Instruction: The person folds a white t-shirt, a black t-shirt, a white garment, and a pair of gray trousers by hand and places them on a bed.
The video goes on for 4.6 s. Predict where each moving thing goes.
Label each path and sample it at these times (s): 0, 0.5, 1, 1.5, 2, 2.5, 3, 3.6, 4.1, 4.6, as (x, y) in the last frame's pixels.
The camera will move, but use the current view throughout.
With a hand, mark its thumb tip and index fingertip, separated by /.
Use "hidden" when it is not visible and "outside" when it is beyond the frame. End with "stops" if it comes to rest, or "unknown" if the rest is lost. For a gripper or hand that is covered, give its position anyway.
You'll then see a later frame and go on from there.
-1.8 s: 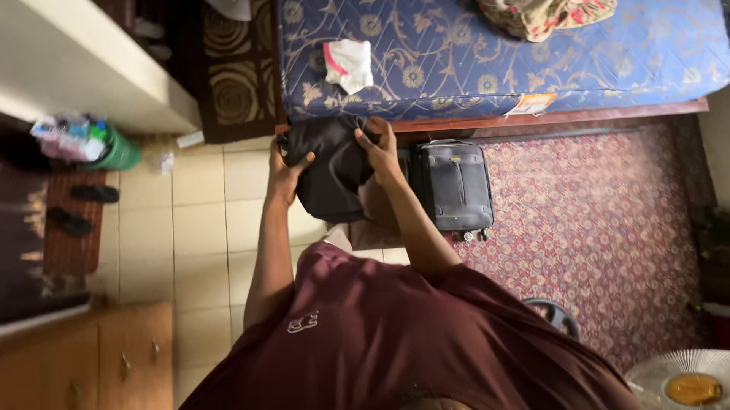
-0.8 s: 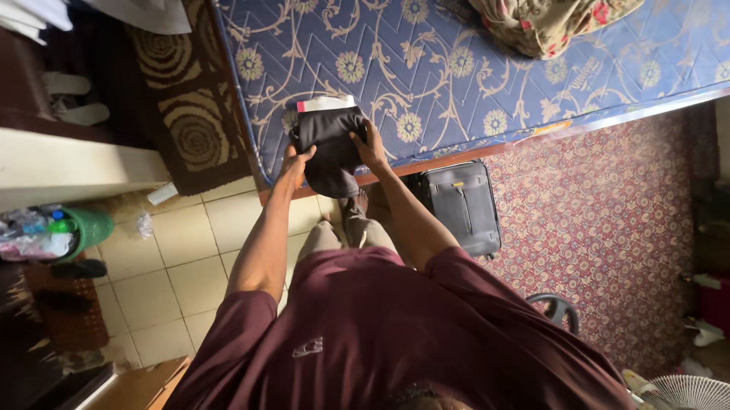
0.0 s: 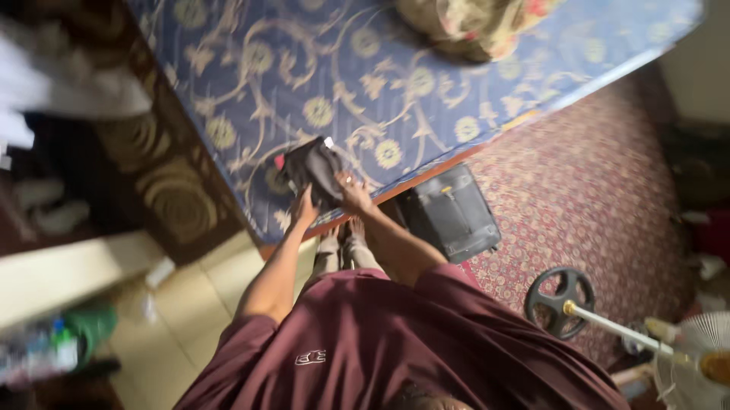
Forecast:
black t-shirt: (313, 171) (316, 207) hidden hidden hidden hidden hidden hidden hidden hidden
left hand: (324, 194)/(310, 172) (379, 251)/(375, 230) outside outside outside outside outside outside outside outside
right hand: (331, 198)/(334, 169) (446, 283)/(451, 274) outside outside outside outside outside outside outside outside

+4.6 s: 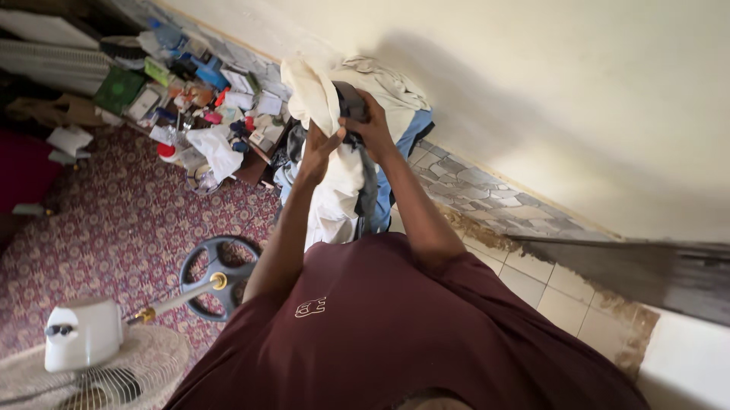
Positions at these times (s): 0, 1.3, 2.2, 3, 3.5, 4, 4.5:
cream-white garment: (316, 105) (215, 209) (183, 284) (144, 389) (123, 392) (144, 391) outside
gray trousers with belt: (359, 137) (317, 151) stops
left hand: (342, 132)/(329, 102) (185, 224)/(169, 202) (124, 362)/(111, 357) outside outside outside outside
right hand: (341, 122)/(348, 90) (244, 188)/(225, 156) (209, 199)/(199, 171) (213, 275)/(191, 262) (126, 258)/(128, 251) (185, 294)/(170, 280) (221, 300)/(204, 297)

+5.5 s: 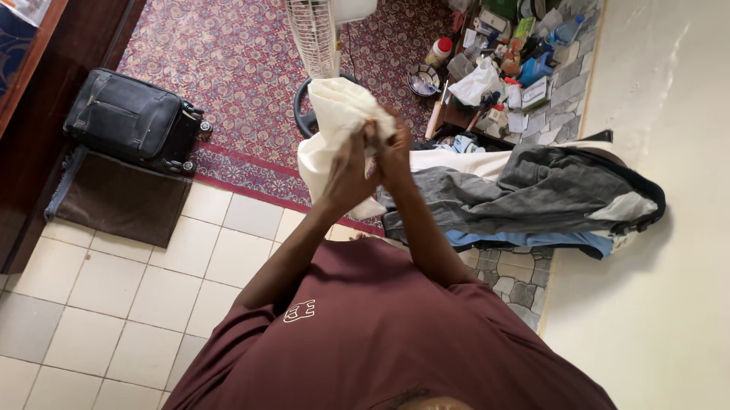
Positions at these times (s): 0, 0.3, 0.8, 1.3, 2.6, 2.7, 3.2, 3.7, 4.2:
cream-white garment: (339, 134) (343, 140) (400, 141) (353, 192) (360, 107) (355, 106) (317, 155) (290, 144) (239, 188)
left hand: (368, 149)/(358, 129) (322, 133)/(295, 102) (359, 127)/(347, 109) (332, 161)/(347, 131) (314, 138)/(304, 129) (320, 136)/(301, 119) (278, 132)/(274, 122) (337, 140)/(301, 114) (173, 203)/(165, 181)
right hand: (372, 127)/(377, 111) (378, 123)/(385, 97) (388, 132)/(385, 112) (368, 181)/(348, 172) (383, 91)/(382, 83) (382, 95)/(373, 91) (341, 145)/(344, 134) (336, 139)/(318, 128) (260, 185)/(240, 182)

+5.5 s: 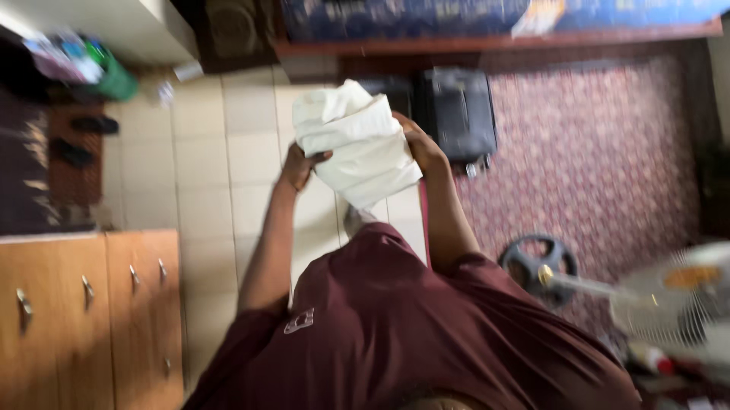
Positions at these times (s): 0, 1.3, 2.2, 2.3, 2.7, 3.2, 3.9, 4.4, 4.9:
cream-white garment: (356, 142) outside outside outside outside outside hidden hidden hidden
left hand: (335, 158)/(328, 132) (313, 4)/(300, 2) (313, 8)/outside (315, 13)/outside (387, 62)/(388, 50) (465, 183)/(476, 182) outside outside outside
right hand: (387, 143)/(382, 119) outside (347, 20)/outside (354, 23)/outside (411, 79)/(440, 74) (459, 259)/(468, 266) outside outside outside

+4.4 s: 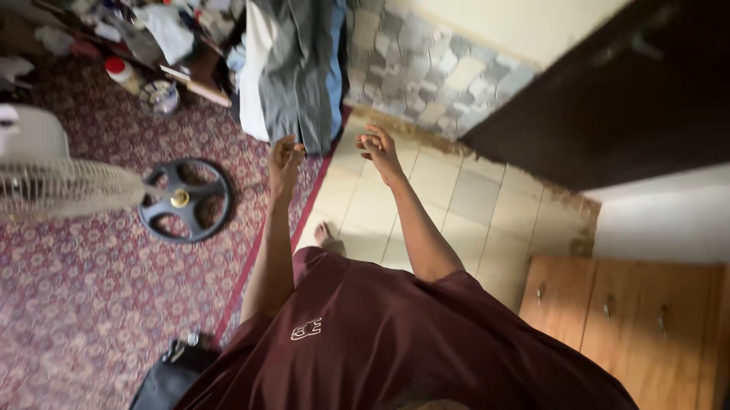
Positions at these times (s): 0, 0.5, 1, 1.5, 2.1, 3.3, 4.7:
gray trousers with belt: (299, 68) (299, 68) outside outside outside (284, 6) (264, 15)
left hand: (296, 146)/(292, 136) (287, 74)/(282, 61) (266, 7)/outside outside outside (269, 72)/(286, 97) (167, 63)/(159, 60)
right hand: (364, 137)/(365, 127) (348, 32)/(352, 20) outside outside outside outside outside

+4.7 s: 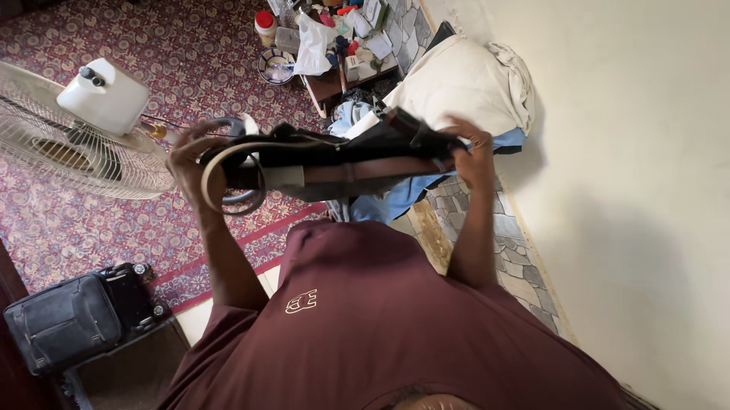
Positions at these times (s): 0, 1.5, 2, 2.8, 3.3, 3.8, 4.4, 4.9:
gray trousers with belt: (336, 163) (307, 164) (294, 170) (195, 220) (185, 253) (166, 277) (226, 274) (185, 248)
left hand: (221, 140)/(216, 133) (236, 203)/(234, 158) (248, 155)/(242, 153) (116, 227)/(82, 216) (97, 268)/(72, 237) (36, 283)/outside (187, 262)/(188, 244) (204, 278)/(184, 276)
right hand: (457, 149)/(444, 130) (404, 125)/(407, 109) (328, 133)/(324, 114) (252, 157)/(246, 140) (226, 199)/(225, 187) (199, 224)/(192, 219) (200, 221)/(195, 216) (165, 201)/(162, 196)

